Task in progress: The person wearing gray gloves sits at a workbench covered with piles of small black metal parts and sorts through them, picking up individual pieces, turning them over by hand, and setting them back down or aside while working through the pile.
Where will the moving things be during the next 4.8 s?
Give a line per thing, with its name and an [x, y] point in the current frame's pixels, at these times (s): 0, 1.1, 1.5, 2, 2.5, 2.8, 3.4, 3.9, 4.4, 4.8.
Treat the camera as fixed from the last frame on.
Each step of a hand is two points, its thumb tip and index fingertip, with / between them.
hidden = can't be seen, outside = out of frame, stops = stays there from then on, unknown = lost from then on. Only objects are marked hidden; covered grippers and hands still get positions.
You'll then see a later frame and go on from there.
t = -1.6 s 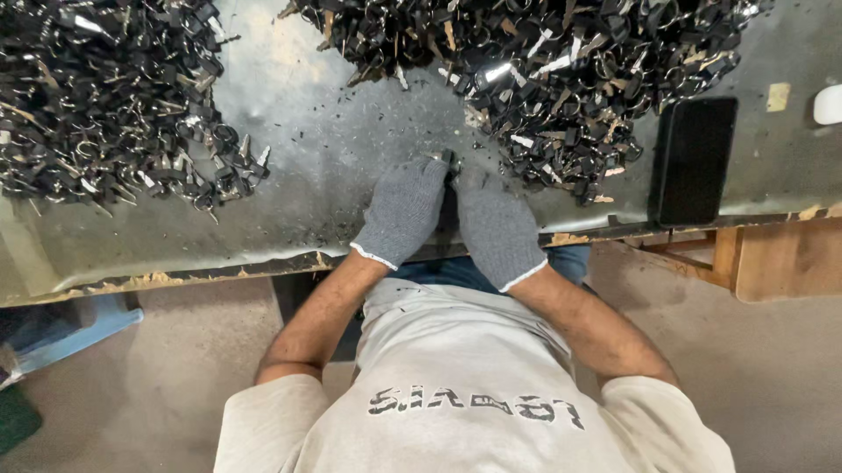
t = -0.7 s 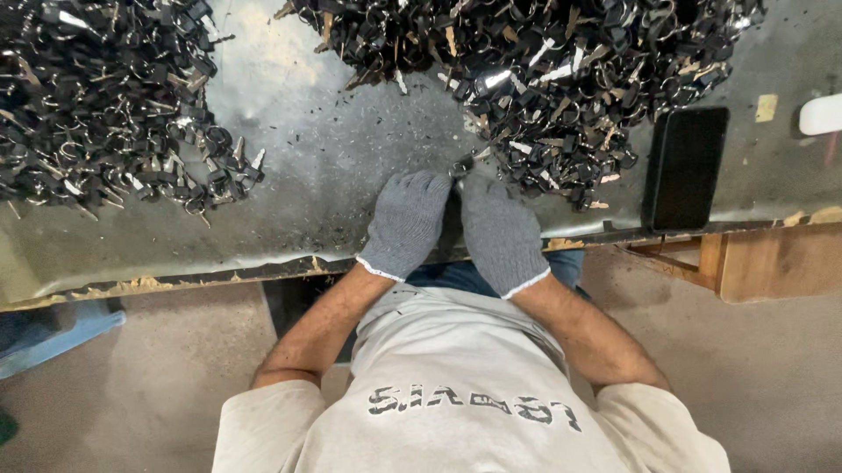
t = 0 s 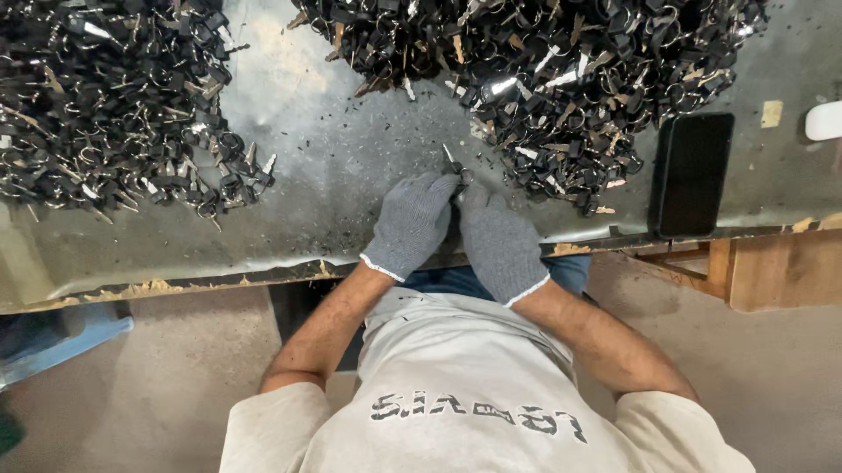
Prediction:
small metal trimming blade: [460, 188] [469, 204] [467, 195] [471, 200] [481, 206] [468, 192] [465, 174] [463, 180] [467, 179] [471, 178]
black-headed keys on ring: [455, 169] [472, 182] [468, 175] [301, 152] [244, 121] stops
black-headed keys on ring: hidden hidden hidden hidden [468, 170] [455, 173] [455, 162] [451, 164] [455, 175] [462, 166]
left hand: [443, 201]/[454, 180] [447, 209]/[439, 203] [449, 209]/[441, 209] [461, 160]/[457, 151] [450, 194]/[450, 171] [449, 198]/[445, 183] [450, 196]/[454, 177] [445, 195]/[448, 179] [440, 193]/[444, 165] [444, 198]/[448, 168]
right hand: [466, 206]/[484, 199] [478, 214]/[491, 198] [457, 216]/[470, 204] [477, 220]/[493, 200] [477, 219]/[495, 180] [462, 213]/[472, 199] [473, 197]/[477, 187] [478, 188]/[484, 183] [468, 203]/[479, 195] [462, 197]/[478, 185]

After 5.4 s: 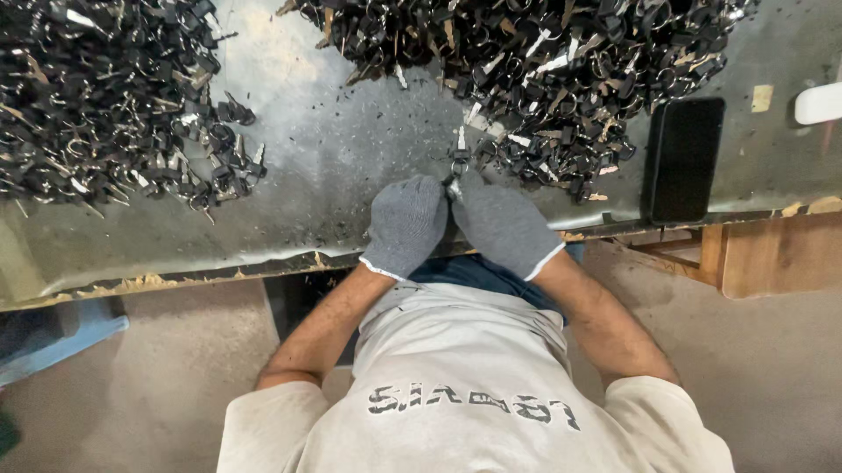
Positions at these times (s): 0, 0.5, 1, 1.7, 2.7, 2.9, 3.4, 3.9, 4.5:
small metal trimming blade: [455, 188] [475, 193] [471, 195] [455, 179] [453, 190] [461, 184] [463, 181] [465, 178] [462, 173]
black-headed keys on ring: [459, 160] [451, 175] [443, 169] [454, 168] [466, 170] [463, 174] [249, 172] stops
left hand: [442, 198]/[435, 197] [443, 203]/[444, 186] [433, 186]/[428, 160] [438, 197]/[441, 180] [438, 202]/[433, 199] [442, 196]/[435, 195] [476, 144]/[478, 120] [438, 180]/[439, 155] [440, 181]/[443, 161]
right hand: [456, 206]/[466, 188] [469, 207]/[484, 168] [468, 205]/[491, 183] [475, 186]/[482, 172] [464, 199]/[476, 189] [473, 193]/[484, 184] [461, 218]/[476, 193] [459, 192]/[475, 182] [468, 190]/[483, 179]

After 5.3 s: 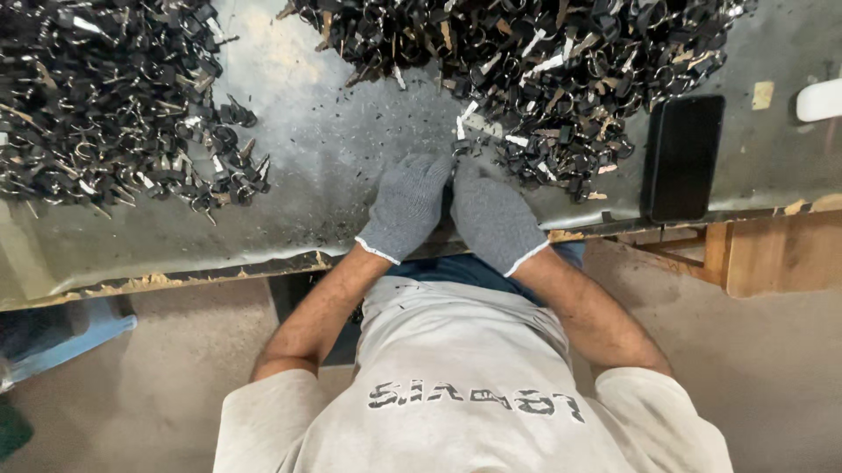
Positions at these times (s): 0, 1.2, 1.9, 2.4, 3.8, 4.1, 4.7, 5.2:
small metal trimming blade: hidden [473, 182] [473, 193] [489, 179] [458, 177] [460, 176] [456, 171] [466, 164]
black-headed keys on ring: [462, 148] [455, 166] [445, 164] [466, 156] [278, 154] [254, 184] stops
left hand: [438, 186]/[448, 159] [439, 186]/[437, 174] [434, 187]/[420, 142] [451, 177]/[450, 158] [406, 133]/[404, 121] [469, 116]/[468, 89] [437, 183]/[439, 163] [437, 184]/[435, 169]
right hand: [461, 197]/[465, 165] [473, 199]/[486, 178] [469, 209]/[482, 171] [482, 193]/[500, 182] [460, 195]/[478, 170] [464, 204]/[475, 165] [465, 185]/[478, 173] [461, 186]/[484, 152]

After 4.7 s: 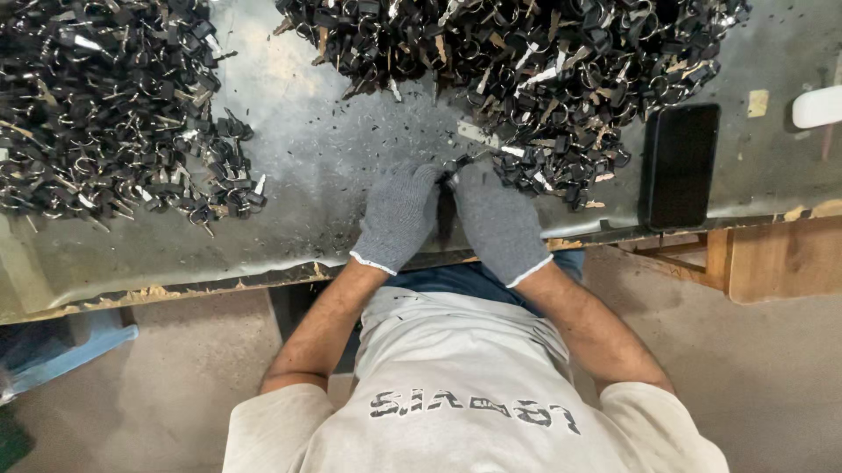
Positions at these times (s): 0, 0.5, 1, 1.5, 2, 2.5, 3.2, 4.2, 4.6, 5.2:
small metal trimming blade: [454, 180] [464, 172] [452, 185] [482, 179] [455, 179] [457, 179] [460, 179] [451, 190] [463, 169] [449, 193]
left hand: [435, 192]/[437, 172] [435, 192]/[433, 178] [439, 196]/[432, 186] [446, 172]/[453, 151] [435, 189]/[434, 171] [436, 197]/[439, 175] [435, 190]/[437, 175] [428, 187]/[438, 163] [429, 189]/[430, 155] [437, 202]/[433, 202]
right hand: [463, 193]/[475, 182] [460, 194]/[482, 160] [447, 204]/[461, 186] [479, 199]/[500, 194] [447, 202]/[458, 176] [467, 194]/[476, 181] [461, 201]/[473, 168] [460, 205]/[466, 184] [455, 187]/[470, 172] [465, 202]/[472, 189]

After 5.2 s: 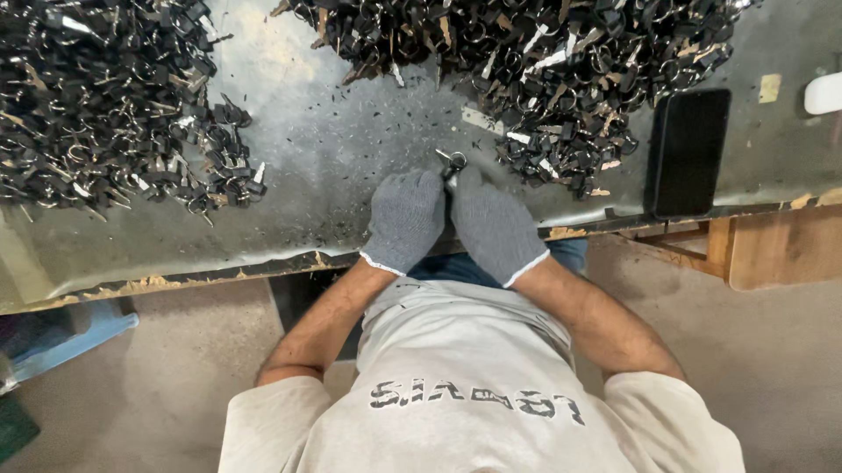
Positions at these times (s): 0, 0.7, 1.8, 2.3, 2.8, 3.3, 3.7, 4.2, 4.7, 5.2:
small metal trimming blade: [451, 181] [463, 176] [471, 182] [471, 182] [474, 172] [461, 171] [464, 176] [467, 183] [460, 174] [438, 215]
black-headed keys on ring: [453, 164] [279, 147] hidden hidden hidden hidden hidden hidden hidden hidden
black-headed keys on ring: hidden hidden [453, 162] [459, 167] [464, 161] [464, 153] [458, 149] [462, 169] [464, 162] [467, 173]
left hand: [439, 191]/[434, 191] [452, 127]/[457, 103] [436, 178]/[439, 132] [445, 182]/[441, 161] [443, 183]/[442, 166] [443, 180]/[450, 157] [436, 185]/[455, 160] [436, 185]/[432, 178] [444, 190]/[434, 191] [461, 158]/[491, 131]
right hand: [467, 190]/[474, 178] [465, 194]/[479, 172] [472, 199]/[479, 159] [470, 194]/[488, 177] [465, 198]/[475, 173] [475, 178]/[482, 167] [466, 190]/[477, 164] [469, 203]/[482, 183] [473, 190]/[479, 177] [446, 229]/[457, 208]

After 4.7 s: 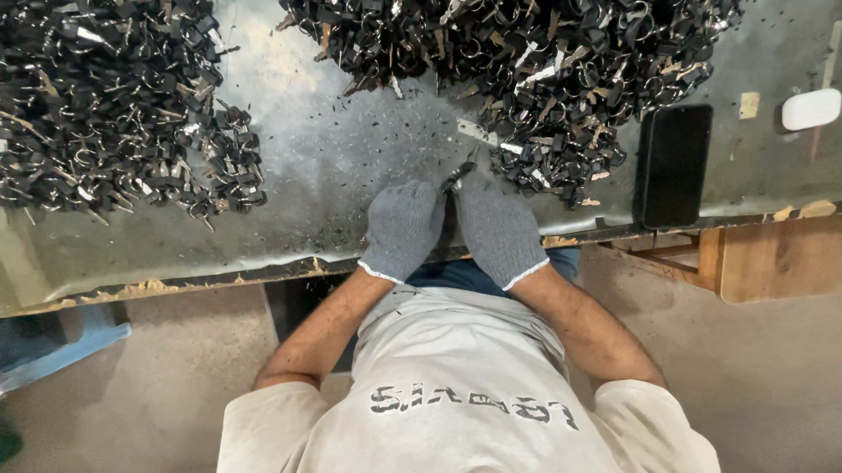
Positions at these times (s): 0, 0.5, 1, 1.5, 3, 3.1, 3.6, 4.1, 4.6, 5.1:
small metal trimming blade: [457, 185] [435, 224] [457, 182] [460, 184] [465, 192] [455, 199] [462, 179] [456, 185] [458, 208] [452, 210]
left hand: [440, 200]/[431, 201] [457, 168]/[486, 143] [442, 190]/[444, 168] [441, 191]/[441, 179] [434, 196]/[427, 187] [436, 201]/[433, 191] [442, 200]/[432, 197] [465, 109]/[458, 91] [453, 138]/[441, 99] [446, 162]/[455, 131]
right hand: [469, 200]/[475, 188] [442, 238]/[453, 217] [465, 199]/[474, 189] [469, 188]/[482, 180] [471, 210]/[481, 192] [464, 211]/[471, 181] [456, 203]/[474, 191] [459, 205]/[474, 187] [459, 228]/[468, 186] [457, 228]/[469, 194]

